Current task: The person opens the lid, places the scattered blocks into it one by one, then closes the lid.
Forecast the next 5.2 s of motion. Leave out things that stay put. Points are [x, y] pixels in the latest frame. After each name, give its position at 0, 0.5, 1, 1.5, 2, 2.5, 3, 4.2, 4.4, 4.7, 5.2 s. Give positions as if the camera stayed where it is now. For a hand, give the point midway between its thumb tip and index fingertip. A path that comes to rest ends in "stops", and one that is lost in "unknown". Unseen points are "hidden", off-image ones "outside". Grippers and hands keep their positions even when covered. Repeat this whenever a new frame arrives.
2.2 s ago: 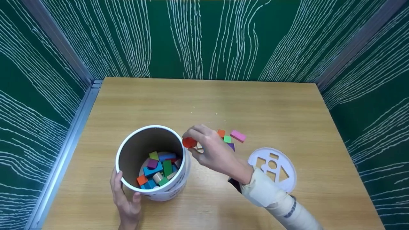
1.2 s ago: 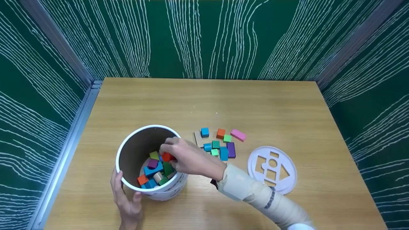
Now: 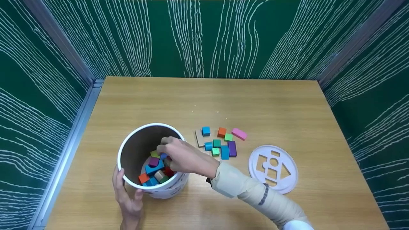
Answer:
right hand: [171, 159] [171, 156] [176, 153] [189, 145] [202, 141] [212, 143] [218, 146] [221, 149] [221, 150] [221, 151] [219, 154]

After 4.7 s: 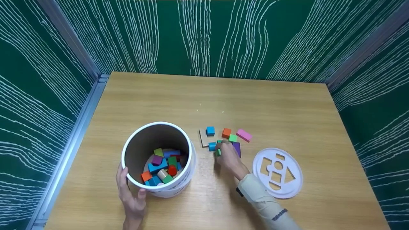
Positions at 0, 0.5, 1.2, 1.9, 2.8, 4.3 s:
light green cube block: [219, 152] [217, 155] [217, 154] [216, 152] [219, 144] [195, 140]
right hand: [225, 152] [223, 155] [222, 154] [221, 152] [221, 145] [197, 142]

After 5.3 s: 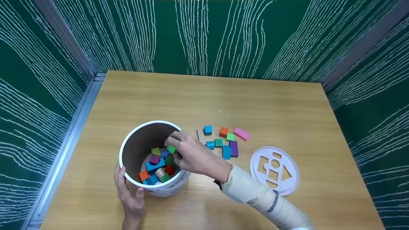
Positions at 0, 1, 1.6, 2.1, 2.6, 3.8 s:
right hand: [178, 152] [176, 153] [180, 150] [191, 147] [205, 145] [223, 146]

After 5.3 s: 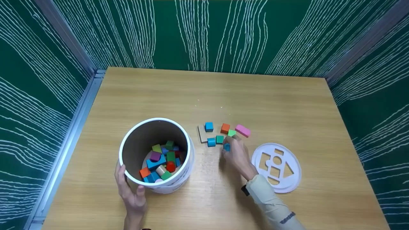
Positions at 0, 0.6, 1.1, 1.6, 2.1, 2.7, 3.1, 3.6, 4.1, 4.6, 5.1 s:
blue rectangular block: [227, 148] [225, 149] [226, 150] [227, 149] [227, 148] [229, 146] [229, 142] [227, 137] [226, 136] [222, 136] [216, 139]
right hand: [232, 146] [232, 148] [231, 150] [232, 150] [233, 148] [234, 144] [234, 141] [233, 136] [232, 136] [229, 137] [224, 141]

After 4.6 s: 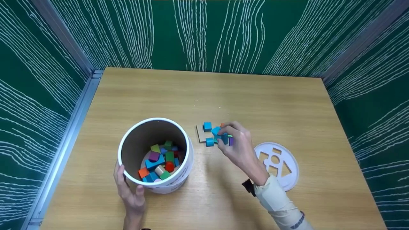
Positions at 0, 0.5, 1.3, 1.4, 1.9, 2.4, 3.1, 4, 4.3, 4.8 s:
blue rectangular block: [220, 134] [214, 137] [201, 141] [199, 141] [194, 144] [188, 146] [177, 152] [177, 162] stops
right hand: [227, 136] [222, 140] [207, 144] [206, 144] [198, 148] [192, 149] [176, 153] [183, 149] [191, 143] [202, 140]

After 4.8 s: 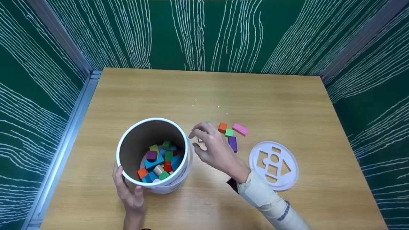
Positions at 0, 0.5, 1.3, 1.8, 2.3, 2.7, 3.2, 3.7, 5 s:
right hand: [200, 140] [208, 143] [220, 143] [227, 141] [234, 143] [236, 144] [238, 145] [240, 146] [243, 146]

